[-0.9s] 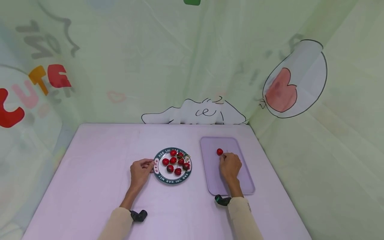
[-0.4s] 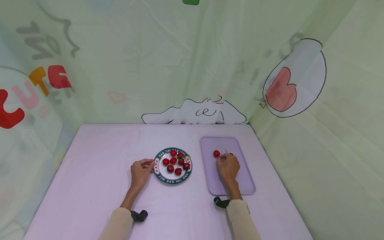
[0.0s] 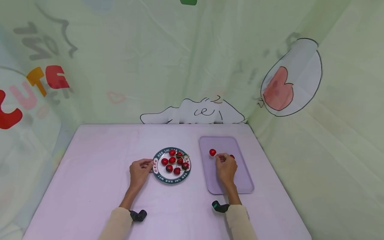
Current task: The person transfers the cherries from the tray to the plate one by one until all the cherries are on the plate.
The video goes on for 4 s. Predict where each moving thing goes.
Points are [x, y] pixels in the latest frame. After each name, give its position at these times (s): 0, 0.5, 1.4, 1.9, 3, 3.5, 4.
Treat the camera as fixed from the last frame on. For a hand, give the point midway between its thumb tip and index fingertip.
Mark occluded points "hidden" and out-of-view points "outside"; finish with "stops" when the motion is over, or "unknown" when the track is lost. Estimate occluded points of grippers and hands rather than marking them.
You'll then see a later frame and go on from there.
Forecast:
red cherry: [212, 152] [199, 152] [169, 173] stops
right hand: [226, 156] [212, 156] [184, 173] [183, 173] [232, 148] stops

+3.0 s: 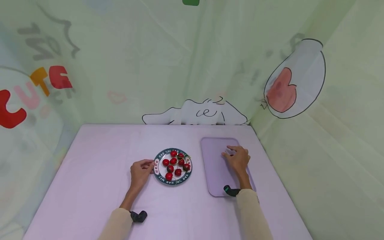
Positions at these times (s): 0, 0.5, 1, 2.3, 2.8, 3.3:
dark red cherry: hidden hidden hidden [196, 154] [180, 156] [170, 155]
right hand: [234, 150] [235, 150] [234, 150] [212, 155] [196, 155] [183, 152]

